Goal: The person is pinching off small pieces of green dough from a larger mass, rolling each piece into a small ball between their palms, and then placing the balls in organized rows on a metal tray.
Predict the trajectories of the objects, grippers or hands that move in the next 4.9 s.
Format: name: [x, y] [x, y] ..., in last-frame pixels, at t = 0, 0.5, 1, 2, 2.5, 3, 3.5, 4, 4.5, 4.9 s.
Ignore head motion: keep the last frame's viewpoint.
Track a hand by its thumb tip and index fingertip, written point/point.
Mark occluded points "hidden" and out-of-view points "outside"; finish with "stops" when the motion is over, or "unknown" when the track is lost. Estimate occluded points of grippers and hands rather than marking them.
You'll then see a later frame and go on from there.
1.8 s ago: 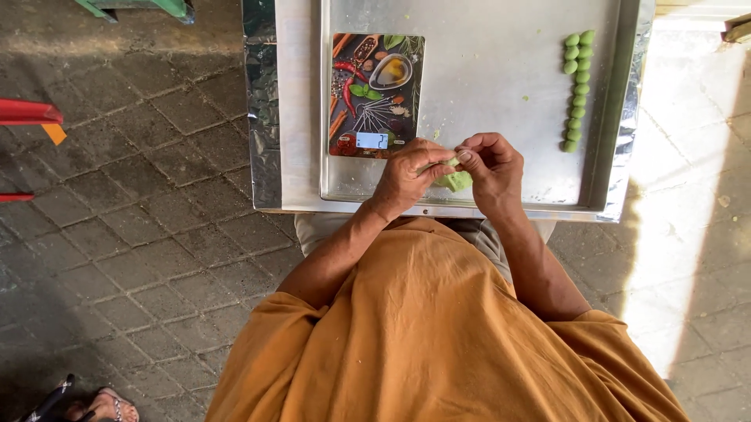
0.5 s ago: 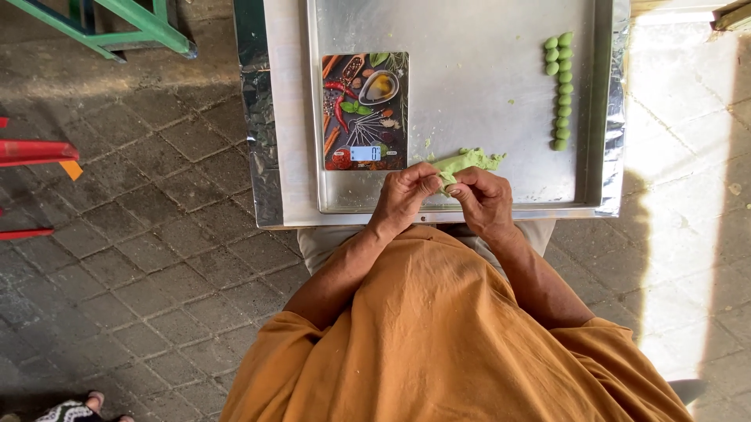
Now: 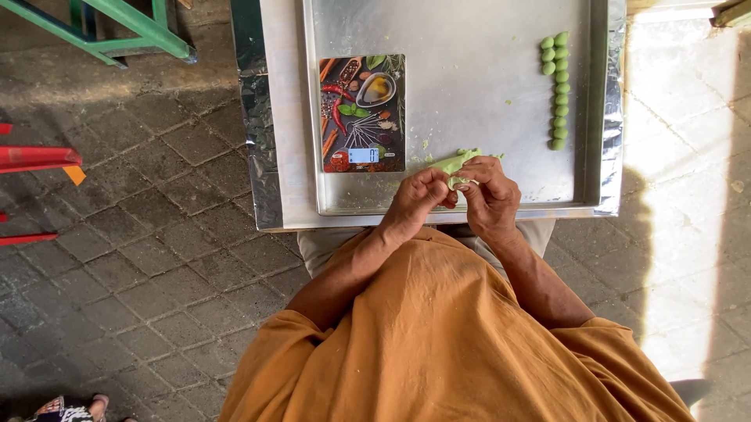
small piece of green dough: [455, 183] [452, 176] [445, 183] [445, 186] [447, 177] [447, 170] [453, 176] [456, 166] [454, 178] [452, 175]
left hand: [450, 185]/[451, 190] [452, 179]/[452, 167] [441, 185]/[443, 177] [440, 181]/[442, 177] [438, 168]/[442, 170] [447, 172]/[442, 160] [446, 174]/[447, 180] [453, 174]/[450, 158] [448, 173]/[450, 174] [445, 171]/[450, 158]
right hand: [457, 184]/[458, 175] [465, 170]/[459, 174] [449, 185]/[451, 180] [448, 179]/[448, 172] [446, 181]/[438, 180] [452, 175]/[452, 162] [450, 180]/[446, 165] [457, 166]/[457, 162] [453, 183]/[452, 180] [456, 179]/[464, 171]

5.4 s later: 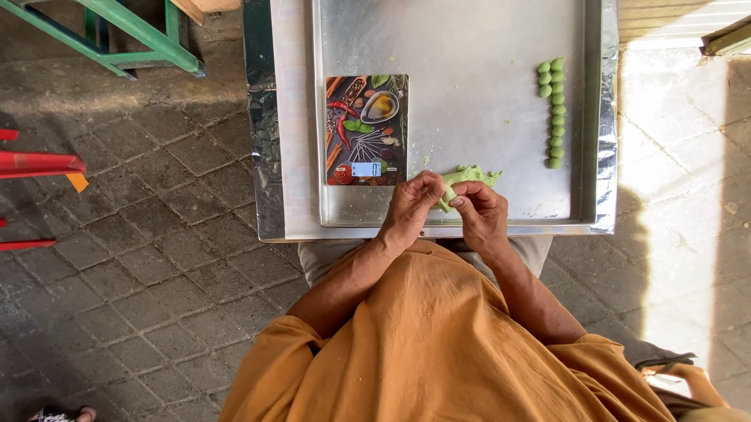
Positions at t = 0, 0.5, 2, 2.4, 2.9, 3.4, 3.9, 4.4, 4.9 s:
left hand: [442, 186]/[448, 191] [442, 196]/[446, 197] [435, 195]/[432, 188] [440, 215]/[443, 191] [444, 205]/[442, 210] [434, 192]/[438, 193] [440, 197]/[446, 189] [442, 201]/[445, 185] [437, 196]/[440, 208]
right hand: [451, 198]/[455, 191] [452, 206]/[452, 199] [443, 192]/[441, 186] [447, 205]/[451, 194] [450, 215]/[444, 199] [446, 196]/[435, 208] [457, 185]/[452, 199] [449, 195]/[445, 173] [434, 212]/[435, 192]

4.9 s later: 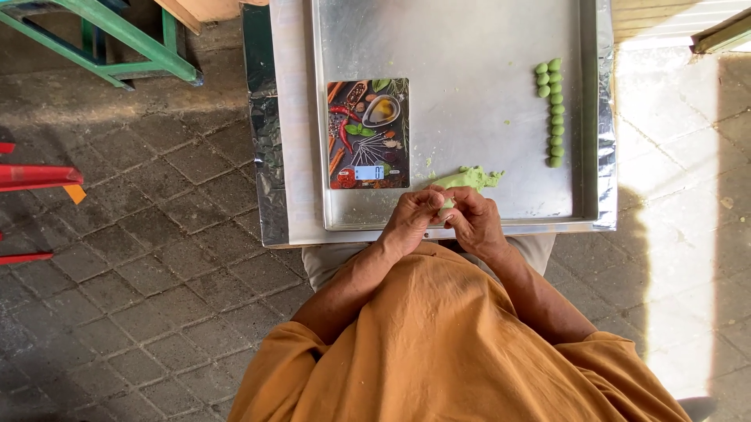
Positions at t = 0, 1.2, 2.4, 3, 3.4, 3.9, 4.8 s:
small piece of green dough: [446, 205] [445, 187] [445, 204] [446, 200] [446, 195] [443, 197] [438, 200]
left hand: [441, 196]/[445, 207] [449, 195]/[443, 182] [446, 211]/[442, 195] [442, 202]/[449, 189] [450, 199]/[446, 178] [450, 205]/[440, 193] [434, 200]/[434, 193]
right hand: [439, 211]/[439, 192] [448, 195]/[449, 184] [450, 205]/[451, 187] [447, 198]/[444, 201] [450, 197]/[448, 192] [452, 194]/[446, 190] [443, 199]/[445, 192]

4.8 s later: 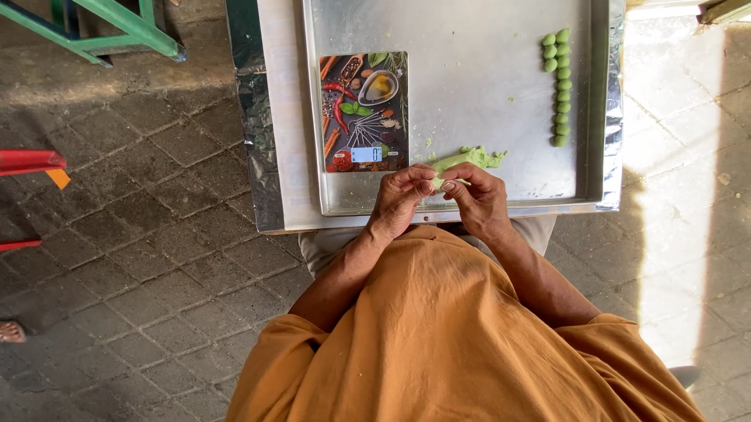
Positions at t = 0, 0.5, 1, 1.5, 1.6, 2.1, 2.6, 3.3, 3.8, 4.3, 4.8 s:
left hand: [434, 183]/[434, 175] [444, 183]/[444, 175] [437, 178]/[445, 185] [465, 194]/[478, 178] [454, 187]/[480, 156] [416, 165]/[469, 116] [400, 165]/[448, 120] [421, 236]/[427, 163] [427, 221]/[438, 149] [438, 185]/[461, 128] [423, 218]/[440, 135]
right hand: [444, 182]/[446, 174] [450, 180]/[444, 181] [449, 186]/[459, 173] [492, 174]/[484, 133] [470, 167]/[491, 125] [453, 200]/[484, 132] [439, 206]/[457, 149] [435, 207]/[452, 145] [443, 189]/[466, 128] [451, 201]/[477, 135] [446, 190]/[464, 128]

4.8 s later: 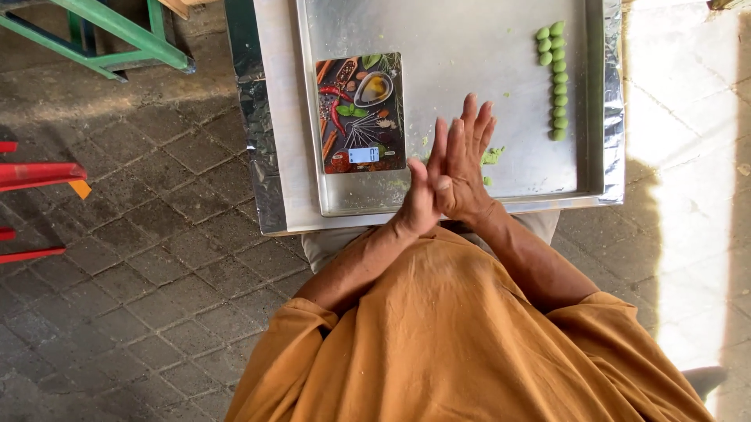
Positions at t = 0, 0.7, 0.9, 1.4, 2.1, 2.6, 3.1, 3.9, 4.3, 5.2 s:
left hand: [412, 216]/[425, 134] [405, 198]/[427, 123] [401, 182]/[425, 126] [374, 154]/[411, 104] [440, 203]/[425, 139] [401, 174]/[424, 118] [385, 154]/[419, 108] [392, 159]/[429, 109] [381, 175]/[410, 120] [384, 152]/[416, 102]
right hand: [437, 189]/[452, 127] [421, 216]/[434, 155] [427, 194]/[440, 129] [421, 197]/[436, 130] [421, 193]/[432, 126] [428, 189]/[436, 127] [425, 198]/[443, 134] [436, 199]/[455, 121] [427, 190]/[440, 120] [438, 175]/[457, 109]

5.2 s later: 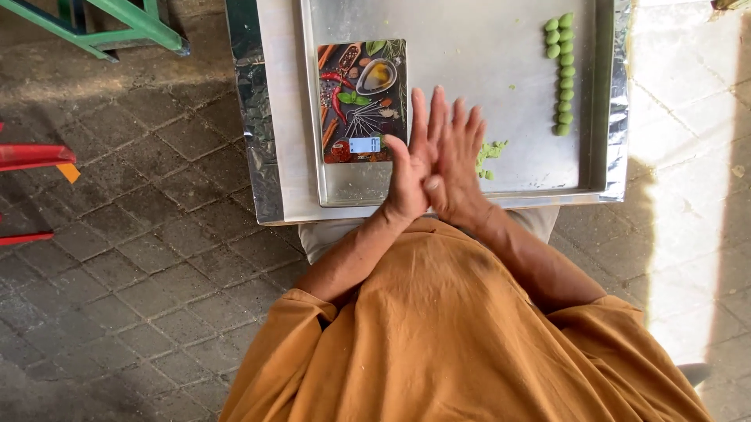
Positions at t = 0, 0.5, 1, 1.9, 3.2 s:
left hand: [388, 141]/[422, 90] [402, 143]/[437, 95] [398, 190]/[410, 124] [424, 175]/[436, 109] [430, 158]/[434, 101]
right hand: [443, 167]/[465, 99] [443, 169]/[464, 100] [412, 180]/[432, 118] [432, 183]/[441, 116] [434, 167]/[450, 107]

